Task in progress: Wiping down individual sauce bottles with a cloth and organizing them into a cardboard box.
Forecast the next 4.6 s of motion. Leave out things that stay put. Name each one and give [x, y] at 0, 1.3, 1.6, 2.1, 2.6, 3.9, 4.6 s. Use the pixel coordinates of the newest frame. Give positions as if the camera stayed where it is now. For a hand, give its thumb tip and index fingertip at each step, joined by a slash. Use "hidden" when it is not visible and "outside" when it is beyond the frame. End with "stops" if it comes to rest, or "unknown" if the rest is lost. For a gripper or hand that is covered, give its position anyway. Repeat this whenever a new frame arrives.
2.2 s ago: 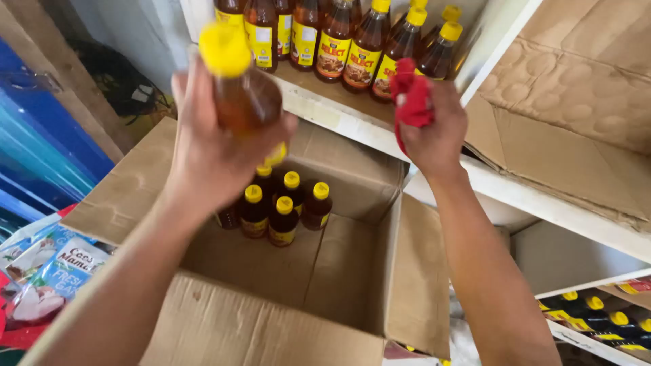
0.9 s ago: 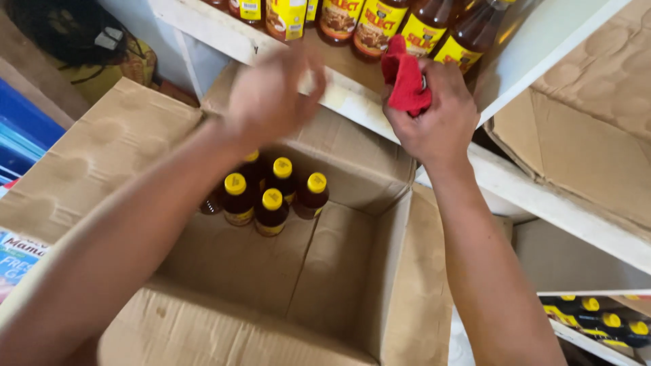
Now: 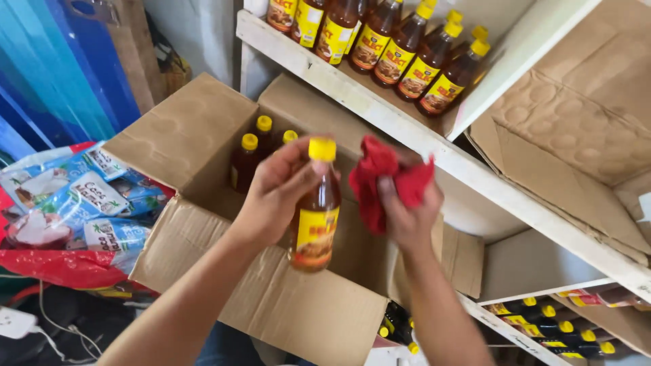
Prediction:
yellow-capped sauce bottle: [316, 211] [318, 262] [344, 264] [340, 271] [345, 270] [324, 295] [326, 279]
red cloth: [387, 183] [361, 249] [375, 246] [383, 257] [388, 276] [377, 240] [372, 244]
left hand: [327, 165]/[333, 142] [309, 317]/[313, 293] [335, 286]/[315, 240] [340, 318]/[355, 266] [338, 314]/[328, 264] [319, 347]/[342, 302] [334, 302]/[340, 258]
right hand: [374, 178]/[381, 159] [339, 280]/[350, 195] [346, 251]/[378, 208] [364, 265]/[364, 248] [371, 274]/[364, 190] [380, 250]/[395, 207] [355, 257]/[353, 238]

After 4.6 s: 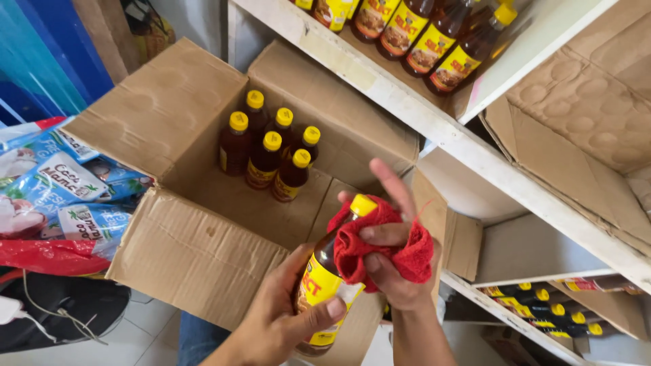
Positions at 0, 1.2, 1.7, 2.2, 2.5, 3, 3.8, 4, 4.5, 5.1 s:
yellow-capped sauce bottle: [331, 280] [313, 242] [306, 239] [306, 238] [303, 247] [309, 249] [306, 252] [304, 253] [307, 246] [312, 250]
red cloth: [384, 247] [342, 259] [318, 294] [322, 285] [324, 296] [333, 292] [331, 294] [339, 260] [324, 288] [326, 299]
left hand: [341, 308]/[346, 256] [290, 237]/[320, 216] [287, 224]/[311, 226] [284, 223]/[311, 227] [271, 219]/[318, 224] [304, 246]/[322, 234] [287, 232]/[319, 235] [278, 225]/[309, 247] [279, 226]/[313, 248] [284, 235]/[315, 232]
right hand: [365, 260]/[364, 240] [320, 265]/[325, 248] [294, 314]/[292, 294] [300, 286]/[297, 281] [298, 322]/[299, 301] [307, 308]/[309, 297] [294, 313]/[297, 303] [312, 262]/[314, 254] [294, 299]/[288, 281] [296, 314]/[294, 300]

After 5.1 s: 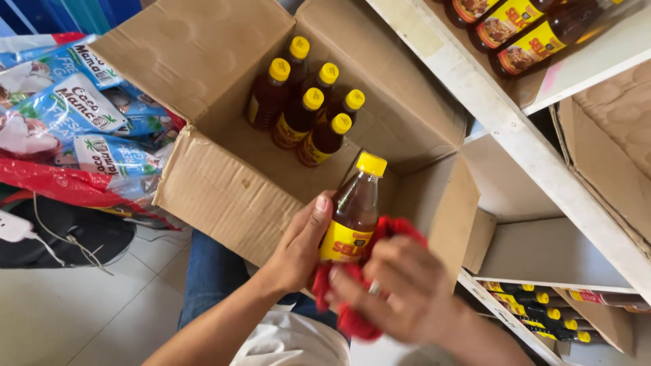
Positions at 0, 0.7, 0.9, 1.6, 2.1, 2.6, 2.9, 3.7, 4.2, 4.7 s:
yellow-capped sauce bottle: [349, 222] [338, 226] [341, 229] [352, 228] [346, 228] [341, 233] [340, 235] [347, 219] [338, 189] [369, 225]
red cloth: [364, 277] [370, 271] [382, 259] [377, 281] [372, 289] [370, 286] [385, 265] [373, 275] [442, 254] [421, 229]
left hand: [323, 201]/[353, 204] [306, 190]/[353, 214] [326, 207]/[348, 204] [343, 215]/[363, 199] [353, 236]/[360, 207] [336, 226]/[360, 202] [331, 222]/[353, 209] [329, 197]/[363, 208] [305, 208]/[339, 156] [413, 258]/[365, 177]
right hand: [330, 286]/[331, 272] [350, 262]/[369, 269] [358, 255]/[359, 252] [342, 290]/[347, 280] [339, 293]/[338, 288] [344, 291]/[344, 288] [366, 255]/[395, 262] [343, 279]/[351, 270] [478, 256]/[483, 222] [424, 254]/[397, 205]

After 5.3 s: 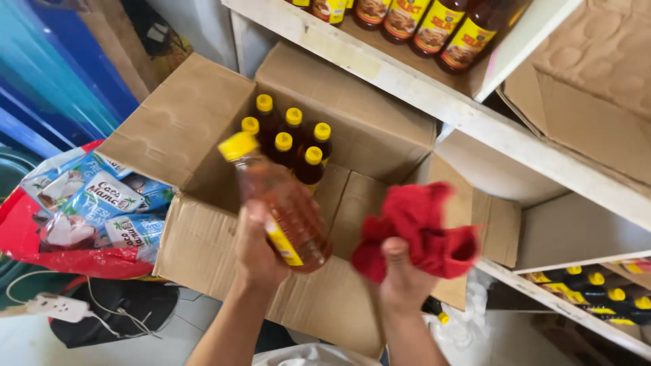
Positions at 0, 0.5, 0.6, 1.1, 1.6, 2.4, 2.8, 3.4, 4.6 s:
yellow-capped sauce bottle: [282, 206] [323, 211] [322, 209] [311, 202] [336, 202] [326, 210] [335, 194] [310, 183] [342, 229]
red cloth: [417, 234] [366, 227] [367, 223] [385, 179] [387, 198] [386, 178] [372, 190] [351, 204] [365, 210]
left hand: [265, 208]/[284, 177] [296, 209]/[334, 187] [293, 206]/[331, 186] [270, 182]/[313, 163] [345, 211]/[334, 183] [292, 180]/[330, 171] [335, 187]/[334, 172] [295, 180]/[309, 173] [365, 258]/[332, 195]
right hand: [392, 243]/[422, 214] [324, 226]/[353, 188] [333, 221]/[353, 184] [375, 164]/[394, 153] [375, 187]/[353, 177] [397, 179]/[399, 152] [336, 214]/[350, 193] [314, 202]/[349, 196] [356, 193]/[346, 193]

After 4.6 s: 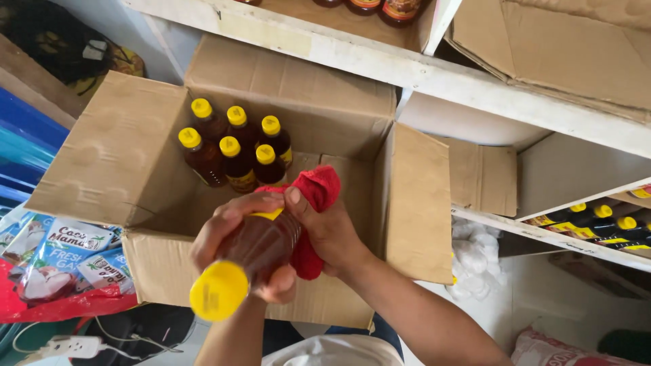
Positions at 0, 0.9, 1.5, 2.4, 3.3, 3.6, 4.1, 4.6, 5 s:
yellow-capped sauce bottle: [252, 252] [273, 235] [280, 232] [276, 255] [299, 292] [290, 238] [290, 270] [292, 252] [279, 281]
red cloth: [310, 208] [320, 203] [335, 194] [323, 204] [323, 208] [337, 192] [329, 200] [326, 197] [359, 187]
left hand: [286, 276]/[234, 217] [249, 231]/[248, 157] [302, 272]/[278, 190] [273, 301]/[249, 232] [261, 316]/[313, 318] [278, 281]/[273, 251] [246, 282]/[282, 255] [310, 285]/[269, 220] [286, 319]/[280, 264]
right hand: [294, 195]/[289, 194] [269, 236]/[281, 194] [300, 226]/[309, 178] [304, 238]/[302, 196] [336, 245]/[297, 195] [331, 197]/[317, 180] [331, 212]/[310, 190] [316, 222]/[314, 207] [389, 202]/[354, 145]

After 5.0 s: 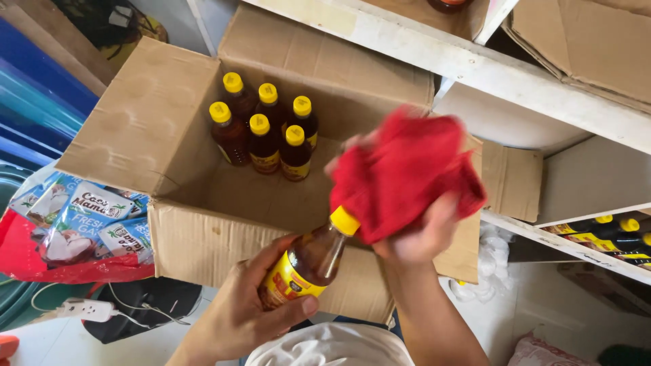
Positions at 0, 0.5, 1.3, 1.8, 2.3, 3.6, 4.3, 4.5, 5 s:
yellow-capped sauce bottle: [305, 266] [281, 308] [333, 213] [307, 215] [259, 153] [295, 206] [290, 205] [296, 206] [299, 206]
red cloth: [407, 175] [327, 245] [362, 166] [372, 182] [363, 168] [394, 205] [332, 257] [330, 253] [334, 246]
left hand: [312, 306]/[306, 249] [274, 349]/[285, 280] [388, 229]/[325, 165] [360, 222]/[309, 172] [232, 130]/[264, 131] [275, 202]/[294, 170] [247, 196]/[286, 167] [256, 200]/[295, 170] [264, 194]/[300, 169]
right hand: [441, 194]/[404, 129] [309, 275]/[304, 251] [380, 181]/[333, 172] [357, 183]/[338, 173] [341, 237]/[361, 177] [355, 218]/[415, 156] [307, 277]/[336, 209] [300, 277]/[309, 230] [313, 244]/[308, 216]

